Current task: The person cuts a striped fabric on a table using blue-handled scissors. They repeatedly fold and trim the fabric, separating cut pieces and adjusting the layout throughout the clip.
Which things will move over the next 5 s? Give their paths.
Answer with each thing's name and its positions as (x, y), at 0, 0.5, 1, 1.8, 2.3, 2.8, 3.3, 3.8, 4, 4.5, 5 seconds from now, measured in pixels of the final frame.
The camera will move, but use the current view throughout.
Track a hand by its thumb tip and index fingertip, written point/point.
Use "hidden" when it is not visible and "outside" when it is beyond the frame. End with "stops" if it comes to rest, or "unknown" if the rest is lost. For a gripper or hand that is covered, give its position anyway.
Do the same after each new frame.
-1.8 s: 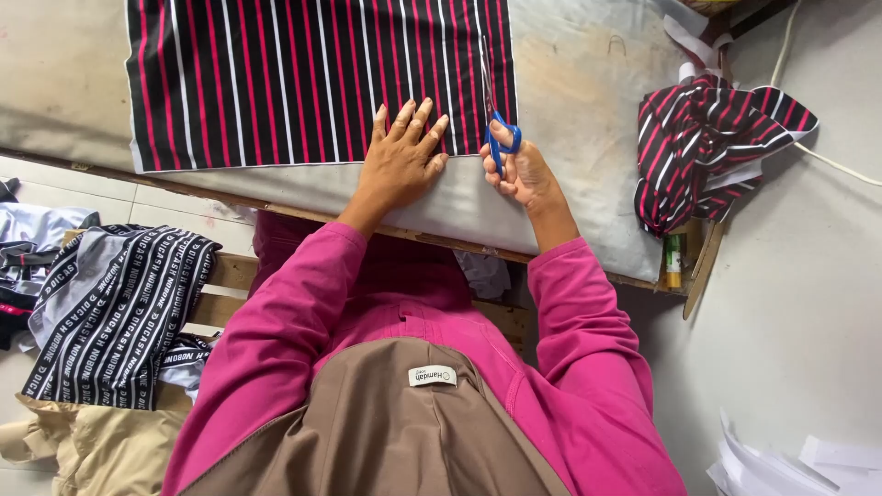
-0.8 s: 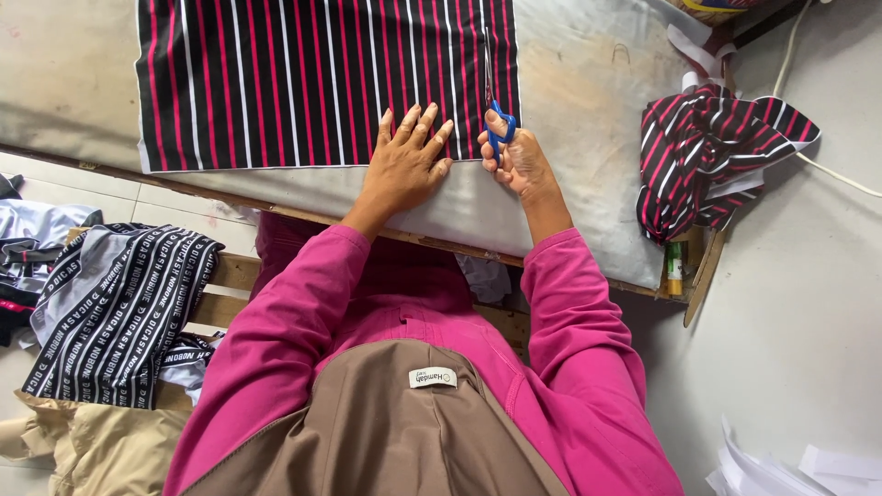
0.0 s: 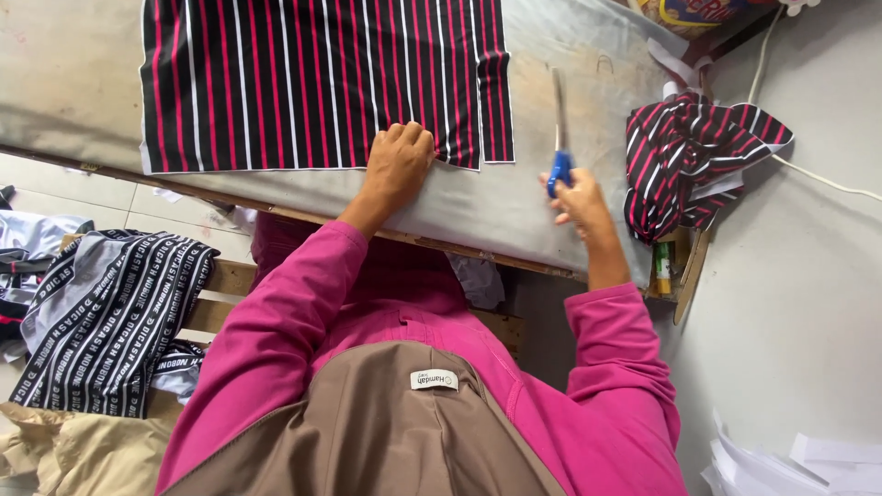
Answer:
blue-handled scissors: (561, 143) (606, 151) stops
black, red and white striped fabric sheet: (325, 81) (366, 121) (361, 125) (353, 109) (365, 68) (348, 51) (356, 121) (343, 130) (335, 133) (347, 137) (342, 144)
left hand: (435, 153)/(425, 147) (419, 237)/(416, 227) (251, 154)/(236, 153) (172, 62)/(175, 68) outside unknown
right hand: (550, 179)/(556, 174) (503, 174)/(526, 157) (515, 160)/(519, 166) (561, 84)/(558, 79) outside/(477, 3) outside (517, 156)/(526, 150) (580, 196)/(561, 202) (539, 218)/(543, 210) (553, 266)/(556, 268) (481, 271)/(488, 278)

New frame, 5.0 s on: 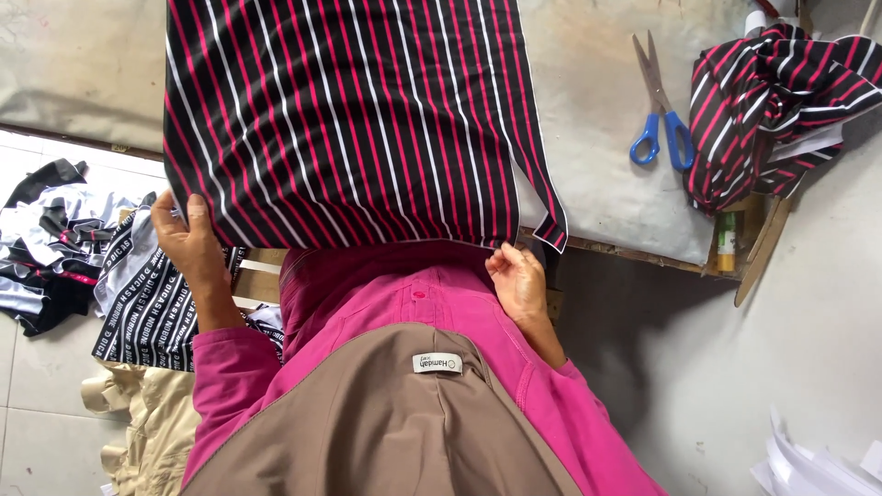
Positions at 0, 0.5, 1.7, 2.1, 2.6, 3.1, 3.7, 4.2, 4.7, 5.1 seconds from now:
blue-handled scissors: (659, 105) (659, 105) (659, 105) (659, 105) (650, 93) (650, 159) (522, 243) (509, 219) (509, 212) (503, 203)
black, red and white striped fabric sheet: (351, 113) (346, 110) (342, 93) (341, 96) (330, 108) stops
left hand: (191, 198)/(175, 190) (301, 142)/(295, 120) (481, 163)/(487, 121) (480, 164)/(485, 122) (523, 235)/(539, 203) (465, 148)/(461, 102) stops
right hand: (504, 246)/(511, 254) (543, 245)/(562, 250) (547, 231)/(551, 231) (564, 234)/(566, 233) (644, 129)/(672, 118) (649, 193)/(642, 198) (536, 271)/(521, 283) (513, 245)/(509, 262) (516, 237)/(505, 255) (504, 230)/(502, 247)

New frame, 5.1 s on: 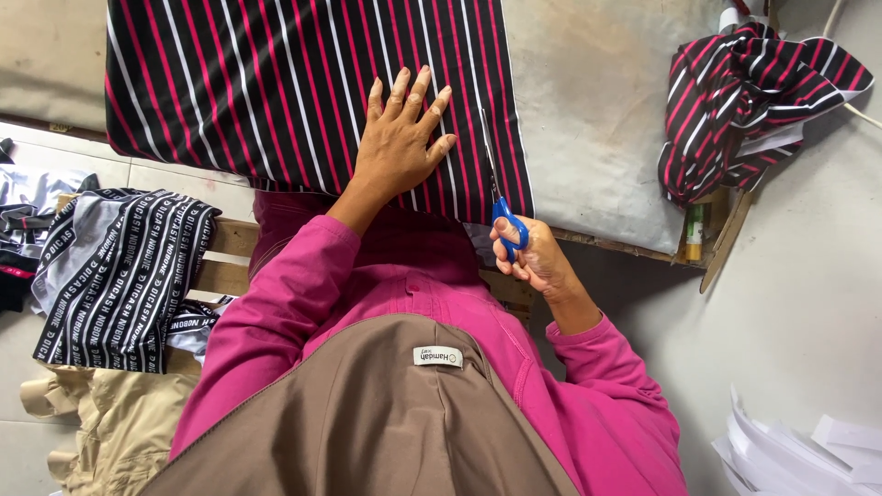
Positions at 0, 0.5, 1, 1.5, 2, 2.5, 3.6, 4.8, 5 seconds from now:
blue-handled scissors: (498, 193) (494, 179) (491, 167) (489, 158) (488, 148) (489, 135) (482, 113) (481, 74) (477, 54)
right hand: (497, 220)/(495, 237) (496, 204)/(492, 223) (493, 193)/(488, 212) (494, 185)/(487, 208) (490, 175)/(483, 197) (491, 159)/(481, 185) (484, 141)/(480, 164) (479, 99)/(477, 123) (479, 71)/(470, 105)

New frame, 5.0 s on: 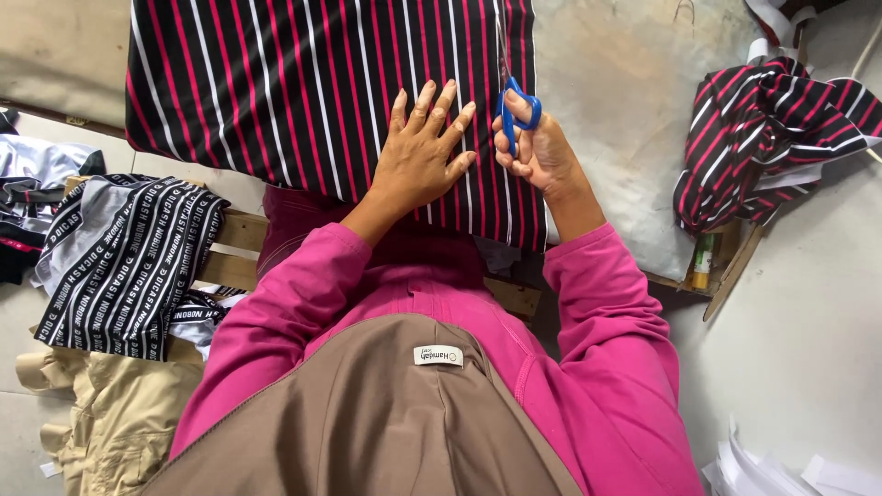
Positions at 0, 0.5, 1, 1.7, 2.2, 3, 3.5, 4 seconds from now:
blue-handled scissors: (507, 76) (507, 60) (506, 47) (575, 97) (663, 100) stops
black, red and white striped fabric sheet: (333, 96) (333, 96) (333, 96) (333, 96) (333, 96) (357, 44) (344, 69) (370, 131)
left hand: (477, 154)/(475, 105) (476, 154)/(474, 103) (477, 153)/(475, 103) (476, 153)/(474, 104) (473, 155)/(472, 108) (184, 74)/(101, 56) (171, 114)/(159, 118) (225, 247)/(203, 240)
right hand: (508, 93)/(495, 125) (507, 75)/(494, 110) (503, 61)/(492, 97) (562, 124)/(559, 135) (555, 150)/(579, 134) (487, 160)/(502, 162) (532, 178)/(544, 174) (546, 253)/(559, 248)

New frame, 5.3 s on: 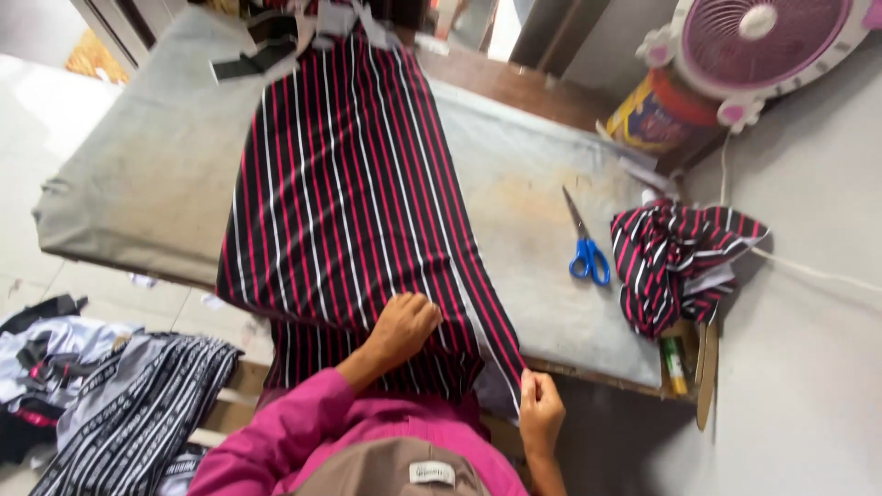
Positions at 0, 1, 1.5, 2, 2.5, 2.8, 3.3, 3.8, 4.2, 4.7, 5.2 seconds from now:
blue-handled scissors: (583, 238) (583, 238) (583, 238) (573, 259) (586, 283) (568, 217) (564, 234) (488, 346) (474, 330) (468, 310) (462, 297)
black, red and white striped fabric sheet: (358, 220) (353, 225) (350, 238) stops
left hand: (440, 312)/(429, 320) (420, 231)/(415, 207) (420, 236)/(410, 210) (442, 253)/(435, 225) (422, 247)/(410, 218) (422, 247)/(410, 218) (419, 241)/(408, 215) stops
right hand: (528, 374)/(525, 387) (425, 292)/(451, 262) (560, 277)/(585, 260) (572, 287)/(593, 274) (580, 311)/(590, 307) (569, 249)/(555, 243) (582, 260)/(536, 262) (499, 367)/(488, 386) (486, 351)/(470, 372) (476, 326)/(462, 347) (467, 313)/(459, 335)

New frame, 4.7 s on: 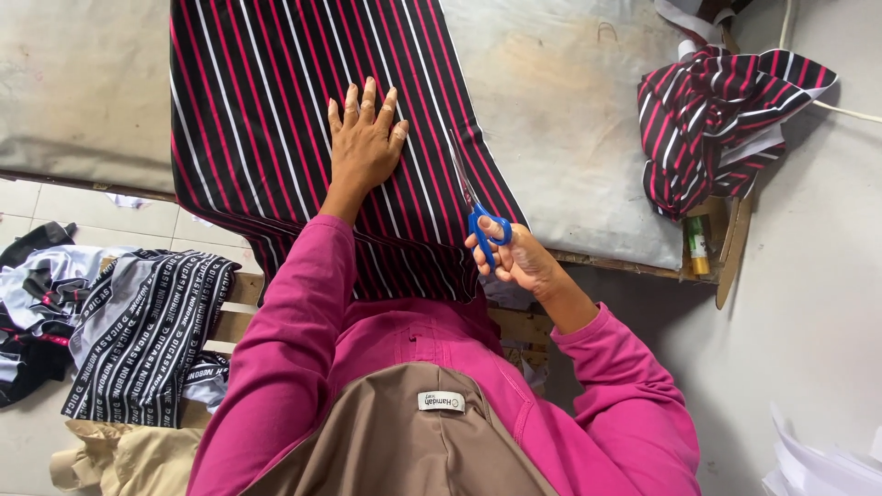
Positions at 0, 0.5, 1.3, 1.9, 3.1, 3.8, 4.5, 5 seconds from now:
blue-handled scissors: (473, 203) (464, 188) (461, 175) (458, 164) (447, 146) (442, 126) stops
right hand: (483, 219)/(468, 244) (472, 204)/(463, 231) (469, 188)/(463, 218) (464, 180)/(461, 209) (448, 162)/(452, 184) (443, 136)/(443, 168) (443, 133)/(444, 163) (437, 128)/(442, 157)

